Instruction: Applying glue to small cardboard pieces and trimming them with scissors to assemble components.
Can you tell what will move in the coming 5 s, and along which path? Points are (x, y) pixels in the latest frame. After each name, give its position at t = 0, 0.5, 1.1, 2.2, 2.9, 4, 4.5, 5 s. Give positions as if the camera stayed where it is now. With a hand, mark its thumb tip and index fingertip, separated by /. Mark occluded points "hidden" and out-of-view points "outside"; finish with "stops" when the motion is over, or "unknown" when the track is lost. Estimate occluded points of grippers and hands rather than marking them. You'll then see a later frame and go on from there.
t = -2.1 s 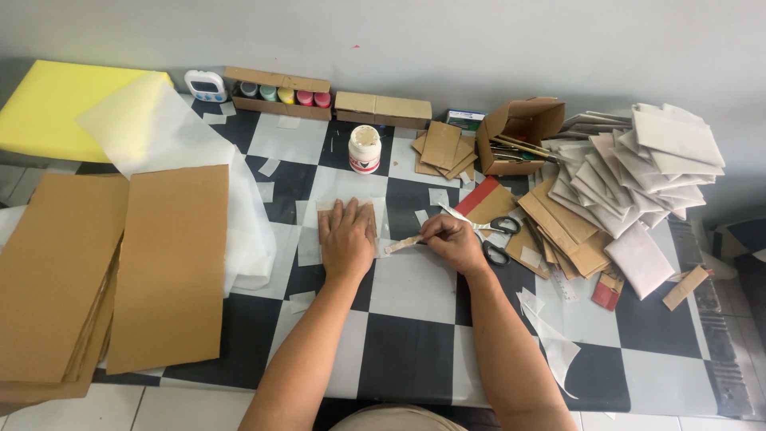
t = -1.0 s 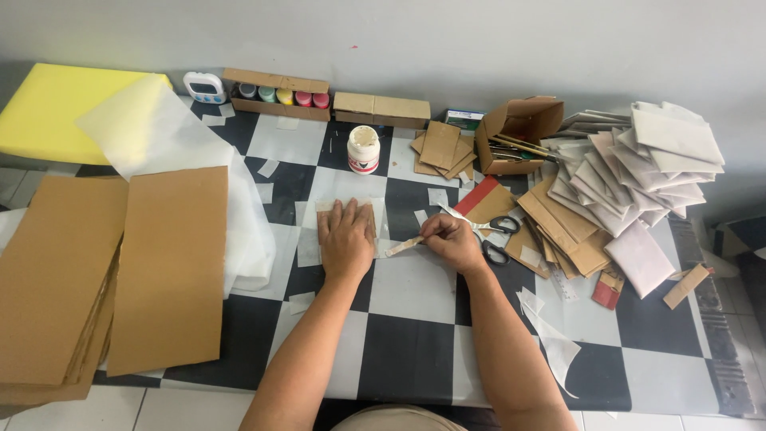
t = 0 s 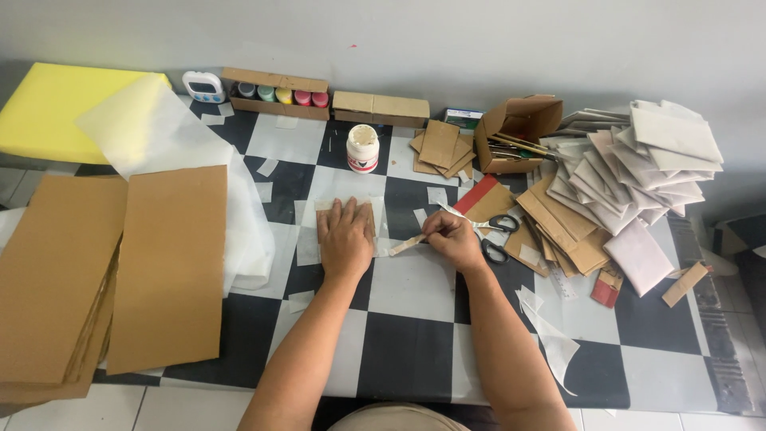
small cardboard square on white paper: (343, 230) (350, 233) (369, 247) (348, 240) stops
flat glue spreader stick: (409, 243) (440, 208) (437, 206) (425, 214) (416, 211) stops
left hand: (366, 223)/(366, 207) (344, 212)/(348, 194) (363, 228)/(371, 213) (375, 230)/(375, 220) (371, 226)/(370, 214) stops
right hand: (428, 238)/(426, 234) (460, 207)/(469, 203) (457, 208)/(467, 203) (445, 217)/(446, 210) (432, 217)/(436, 214) (435, 217)/(429, 214) stops

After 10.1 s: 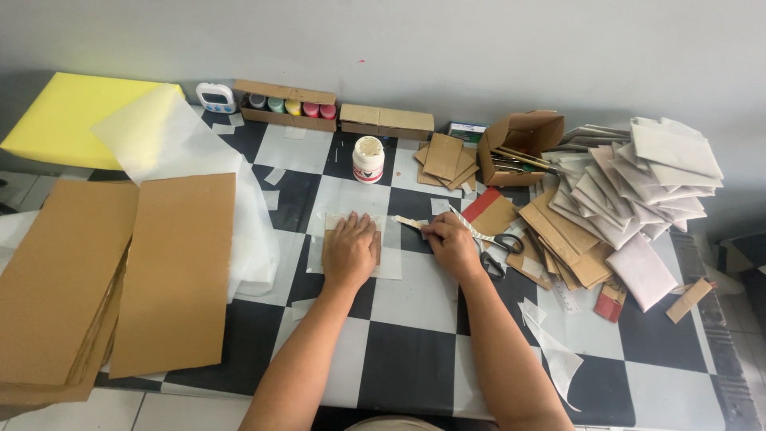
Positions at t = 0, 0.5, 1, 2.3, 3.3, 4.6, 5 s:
white glue jar with red label: (367, 160) (367, 160) (367, 160) (404, 203) (378, 177) stops
flat glue spreader stick: (414, 224) (422, 224) (445, 204) (431, 212) (425, 230) (412, 249) (414, 248)
left hand: (375, 235)/(374, 225) (375, 236)/(374, 225) (380, 186)/(334, 159) (404, 221)/(395, 185) (372, 249)/(375, 236) stops
right hand: (431, 234)/(422, 228) (438, 234)/(431, 230) (459, 214)/(463, 209) (453, 219)/(459, 212) (447, 228)/(444, 223) (428, 253)/(423, 241) (429, 252)/(423, 242)

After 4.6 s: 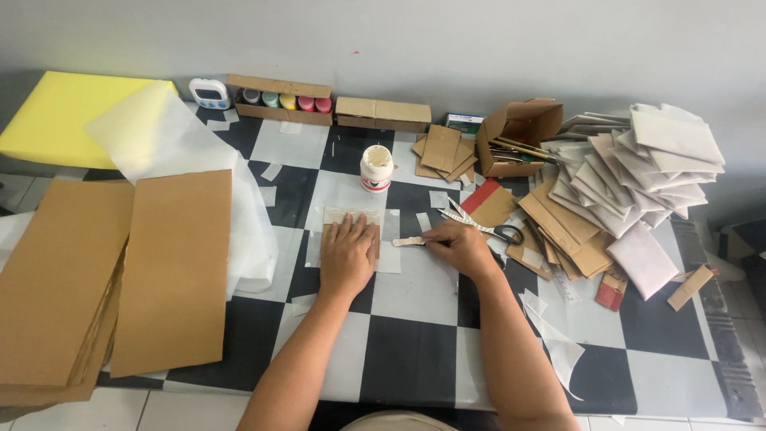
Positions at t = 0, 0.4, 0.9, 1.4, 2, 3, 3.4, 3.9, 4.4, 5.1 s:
flat glue spreader stick: (412, 241) (414, 241) (415, 241) (420, 238) (412, 240) (412, 262) stops
right hand: (428, 245)/(423, 233) (430, 244)/(423, 234) (431, 244)/(426, 235) (434, 242)/(430, 233) (427, 245)/(423, 236) (427, 263)/(421, 255) (425, 260)/(418, 252) (431, 262)/(425, 253) (428, 263)/(422, 254) (425, 265)/(419, 256)

